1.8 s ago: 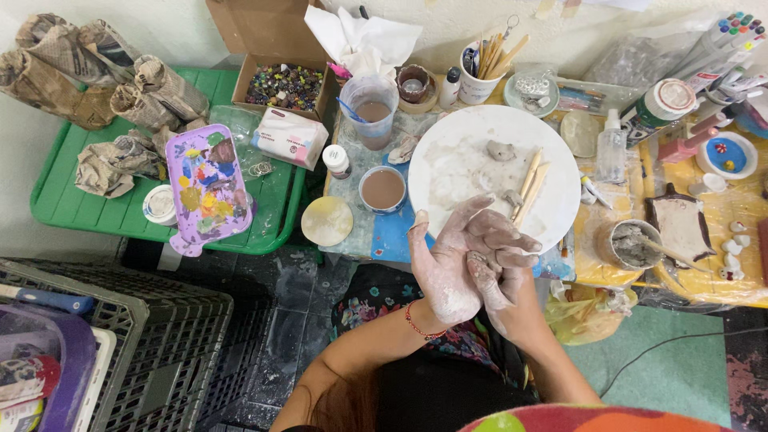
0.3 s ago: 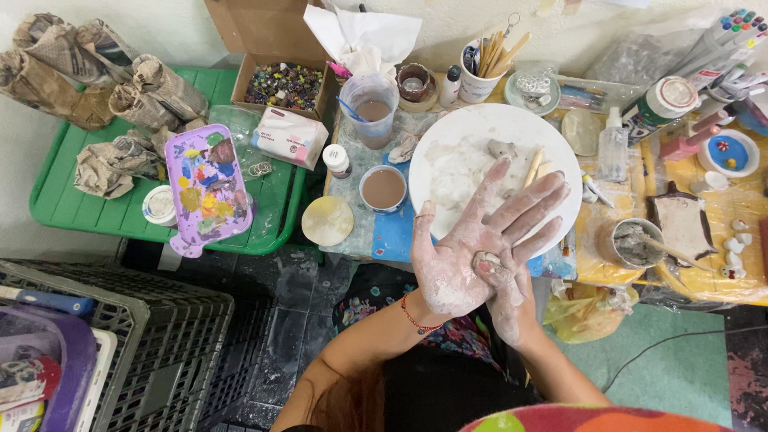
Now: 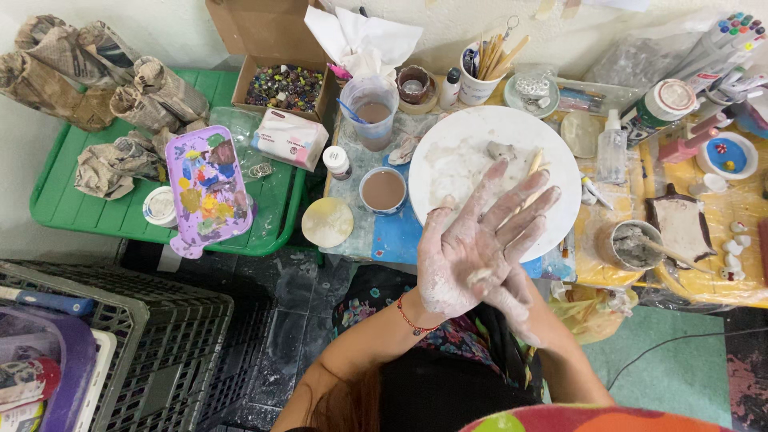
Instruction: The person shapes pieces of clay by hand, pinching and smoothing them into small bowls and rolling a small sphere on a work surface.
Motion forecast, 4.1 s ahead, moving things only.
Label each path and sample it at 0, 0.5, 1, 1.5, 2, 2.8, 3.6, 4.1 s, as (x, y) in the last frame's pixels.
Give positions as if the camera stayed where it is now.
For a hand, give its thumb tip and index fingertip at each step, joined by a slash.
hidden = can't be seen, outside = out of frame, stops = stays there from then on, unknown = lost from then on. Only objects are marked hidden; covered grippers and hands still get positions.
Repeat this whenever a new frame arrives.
small gray clay ball: (482, 281) (484, 254) (478, 248) hidden hidden (493, 222) hidden hidden
left hand: (448, 195)/(507, 155) (459, 211)/(505, 194) (441, 201)/(486, 160) (448, 201)/(481, 169) (449, 196)/(475, 175) (447, 190)/(512, 167) (424, 251)/(465, 191) (390, 205)/(418, 172)
right hand: (479, 284)/(476, 247) (472, 260)/(547, 209) (468, 259)/(483, 235) (469, 261)/(484, 238) (468, 251)/(468, 227) (438, 228)/(447, 156) (412, 257)/(418, 200) (407, 248)/(405, 226)

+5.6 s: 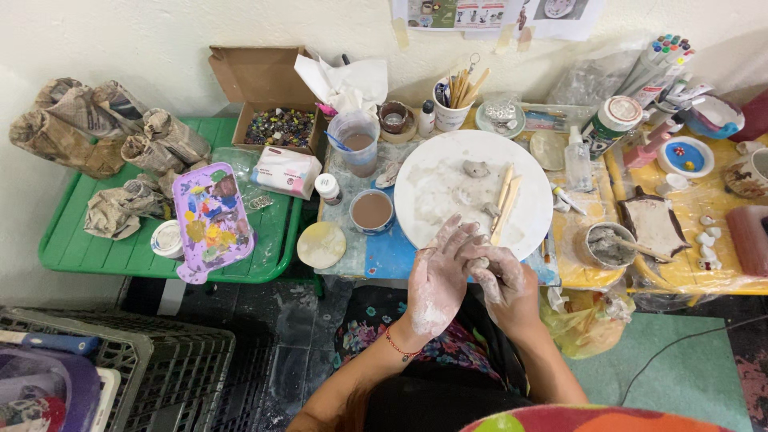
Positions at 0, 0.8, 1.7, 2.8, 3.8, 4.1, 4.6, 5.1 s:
small gray clay ball: (478, 264) hidden hidden hidden (432, 277) (504, 257) hidden hidden
left hand: (428, 244)/(459, 217) (429, 226)/(464, 216) (402, 214)/(447, 182) (384, 221)/(419, 187) (393, 227)/(433, 196) (394, 229)/(403, 204) (381, 233)/(356, 199) (328, 197)/(308, 174)
right hand: (477, 263)/(476, 254) (427, 272)/(429, 209) (388, 273)/(392, 191) (382, 322)/(395, 231) (434, 289)/(440, 265) (499, 262)/(504, 248) (511, 256)/(500, 253) (509, 256)/(508, 266)

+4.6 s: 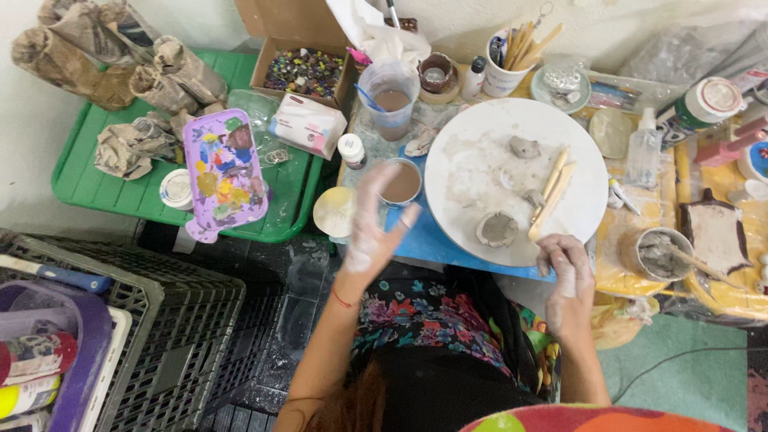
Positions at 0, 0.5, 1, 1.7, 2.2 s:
small white-capped bottle: (353, 151) (344, 152) (466, 194) (520, 213) (504, 212)
left hand: (416, 209)/(393, 168) (358, 159)/(338, 130) (467, 223)/(468, 144) (489, 263)/(488, 175) (480, 249)/(487, 180)
right hand: (557, 250)/(544, 245) (555, 250)/(551, 260) (517, 228)/(528, 219) (520, 204)/(529, 186) (494, 210)/(518, 187)

